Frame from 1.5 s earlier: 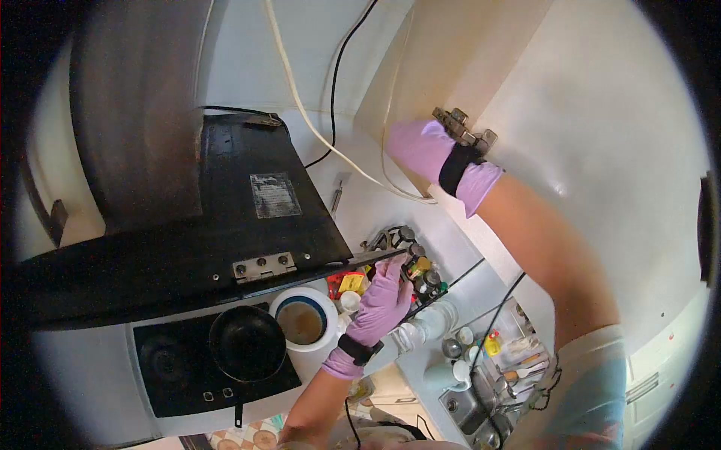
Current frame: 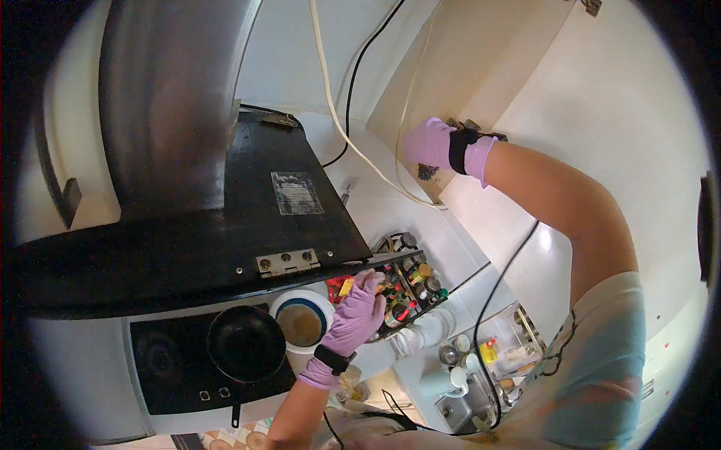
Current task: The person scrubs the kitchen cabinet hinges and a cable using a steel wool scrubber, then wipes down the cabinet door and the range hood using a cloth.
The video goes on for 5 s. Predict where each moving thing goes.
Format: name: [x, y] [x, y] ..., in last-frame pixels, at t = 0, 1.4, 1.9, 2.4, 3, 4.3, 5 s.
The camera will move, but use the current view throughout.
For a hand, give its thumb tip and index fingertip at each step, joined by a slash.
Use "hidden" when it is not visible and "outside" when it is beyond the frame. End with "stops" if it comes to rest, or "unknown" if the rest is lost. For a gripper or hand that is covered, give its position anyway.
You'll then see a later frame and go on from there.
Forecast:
steel wool scrubber: [427, 171] [424, 113] [442, 166] [370, 326] [327, 345] hidden hidden
stained yellowish cloth: [354, 389] [354, 389] [354, 389] [354, 389] hidden [345, 373] [362, 345]
left hand: [380, 295]/[379, 273] [385, 299]/[387, 278] [398, 299]/[400, 279] [314, 325]/[313, 323] [276, 341]/[287, 338] [313, 343]/[319, 344] [325, 326]/[337, 323]
right hand: [426, 156]/[423, 154] [432, 105]/[431, 100] [469, 173]/[459, 147] [377, 330]/[372, 311] [329, 341]/[327, 339] [352, 380]/[356, 373] [375, 341]/[367, 335]

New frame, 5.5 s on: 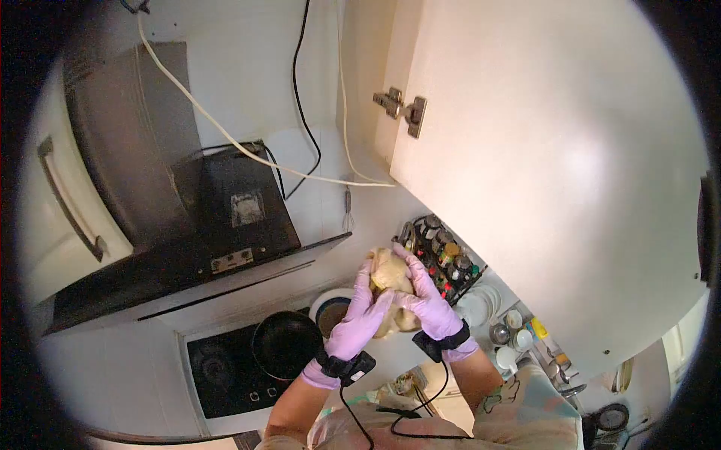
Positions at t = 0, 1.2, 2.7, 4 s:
stained yellowish cloth: [390, 283] hidden hidden outside
thin white cable: [344, 107] [371, 20] [415, 40] [420, 42]
left hand: [393, 291]/[375, 258] outside outside/[364, 6] outside/[370, 6]

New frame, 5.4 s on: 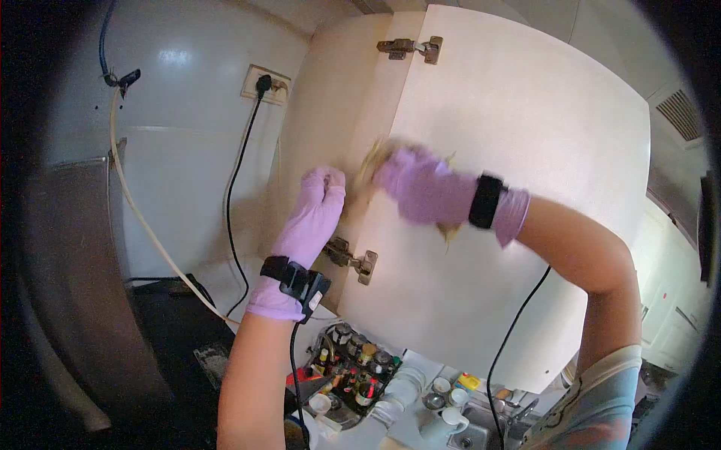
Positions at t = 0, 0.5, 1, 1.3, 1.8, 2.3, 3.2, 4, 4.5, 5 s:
stained yellowish cloth: [370, 174] [380, 96] [372, 78] [341, 143] [369, 64] [378, 122] [372, 50] [418, 27] [371, 76] [368, 153]
thin white cable: [329, 174] [320, 180] [316, 181] [319, 179] [310, 179] [320, 180] [303, 160] [308, 159] [318, 161] [325, 164]
left hand: [344, 170]/[331, 172] [331, 176]/[320, 179] [325, 175]/[312, 175] [333, 174]/[325, 175] [322, 173]/[312, 177] [332, 175]/[315, 172] [313, 159]/[304, 166] [319, 155]/[308, 154] [331, 169]/[321, 167] [341, 159]/[328, 161]
right hand: [410, 195]/[391, 177] [408, 126]/[387, 106] [399, 95]/[387, 81] [369, 160]/[363, 147] [387, 89]/[377, 68] [395, 120]/[394, 108] [386, 52]/[388, 50] [418, 15]/[403, 8] [396, 68]/[397, 66] [400, 156]/[404, 152]

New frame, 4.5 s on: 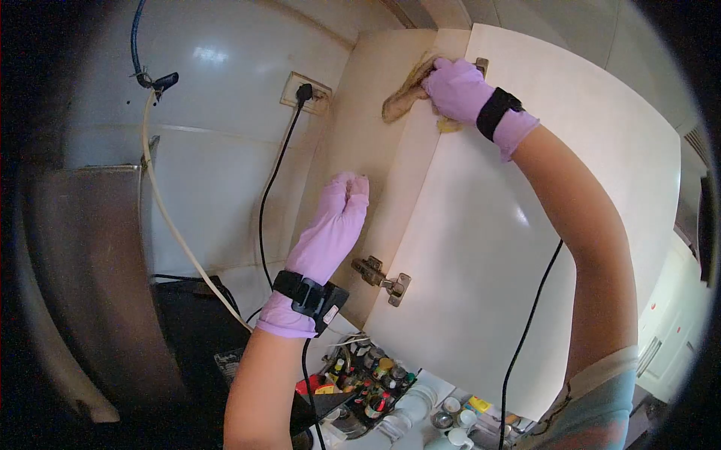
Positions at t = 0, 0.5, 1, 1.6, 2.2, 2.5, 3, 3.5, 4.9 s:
stained yellowish cloth: [410, 92] [403, 173] [406, 104] [357, 250] [362, 256] [386, 296] [343, 290] [348, 290] [379, 322]
thin white cable: [350, 179] [357, 182] [333, 175] [326, 220] [330, 219] [330, 225] [327, 224] [332, 228] [325, 249]
left hand: [363, 188]/[353, 184] [373, 179]/[361, 179] [349, 173]/[336, 178] [331, 221]/[316, 216] [335, 220]/[325, 215] [343, 228]/[333, 219] [336, 224]/[326, 223] [344, 229]/[334, 230] [364, 251]/[350, 245]
right hand: [435, 85]/[436, 83] [435, 178]/[439, 174] [433, 130]/[429, 115] [359, 273]/[359, 261] [360, 280]/[358, 271] [383, 330]/[380, 312] [372, 297]/[375, 299] [360, 313]/[363, 319] [385, 349]/[381, 331]

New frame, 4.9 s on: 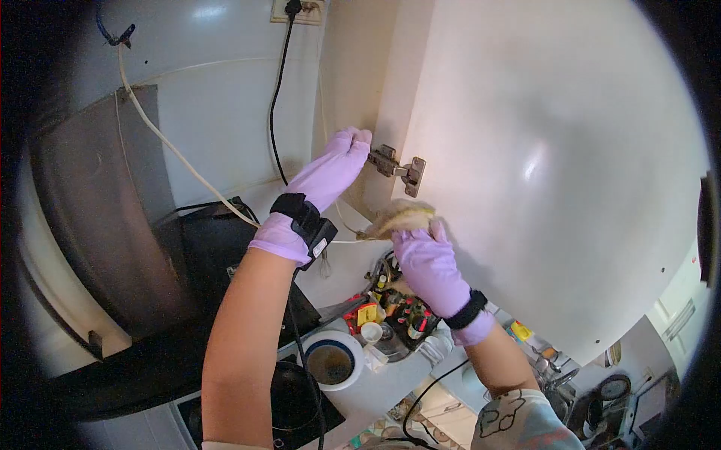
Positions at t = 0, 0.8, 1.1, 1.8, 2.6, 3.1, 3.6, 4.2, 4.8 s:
stained yellowish cloth: [400, 219] [402, 215] [386, 202] [409, 215] [405, 171] [409, 208] [383, 222] [367, 84] outside
thin white cable: [329, 141] [331, 141] [328, 140] [327, 138] [321, 128] [320, 119] [328, 117] [310, 89] [299, 75]
left hand: [368, 135]/[358, 136] [371, 138]/[363, 147] [372, 141]/[364, 141] [365, 136]/[358, 145] [345, 122]/[340, 130] [349, 115]/[345, 125] [362, 115]/[346, 112] [314, 85]/[311, 90] [305, 67]/[304, 77]
right hand: [408, 251]/[403, 230] [407, 246]/[400, 224] [392, 229]/[387, 208] [414, 246]/[407, 225] [406, 203]/[390, 175] [432, 246]/[410, 197] [391, 253]/[392, 198] [366, 55]/[324, 27] outside

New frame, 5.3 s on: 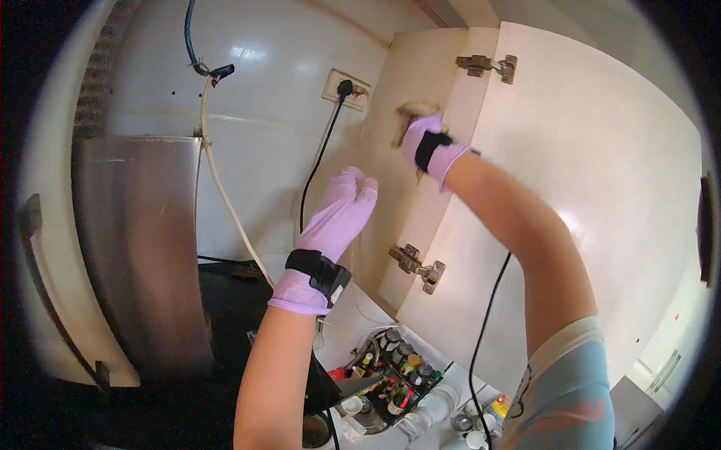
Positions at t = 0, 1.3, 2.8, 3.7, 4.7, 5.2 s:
stained yellowish cloth: [412, 117] [470, 275] [374, 427] [300, 395] [215, 417] [227, 418]
thin white cable: [359, 171] [381, 256] stops
left hand: [372, 178]/[361, 178] [402, 288]/[381, 228] [360, 434]/[352, 416] [272, 392]/[270, 364] [202, 411]/[200, 393] [215, 413]/[210, 394]
right hand: [417, 148]/[417, 138] [511, 264]/[480, 236] [387, 443]/[368, 418] [357, 381]/[325, 377] [241, 407]/[224, 402] [265, 405]/[251, 399]

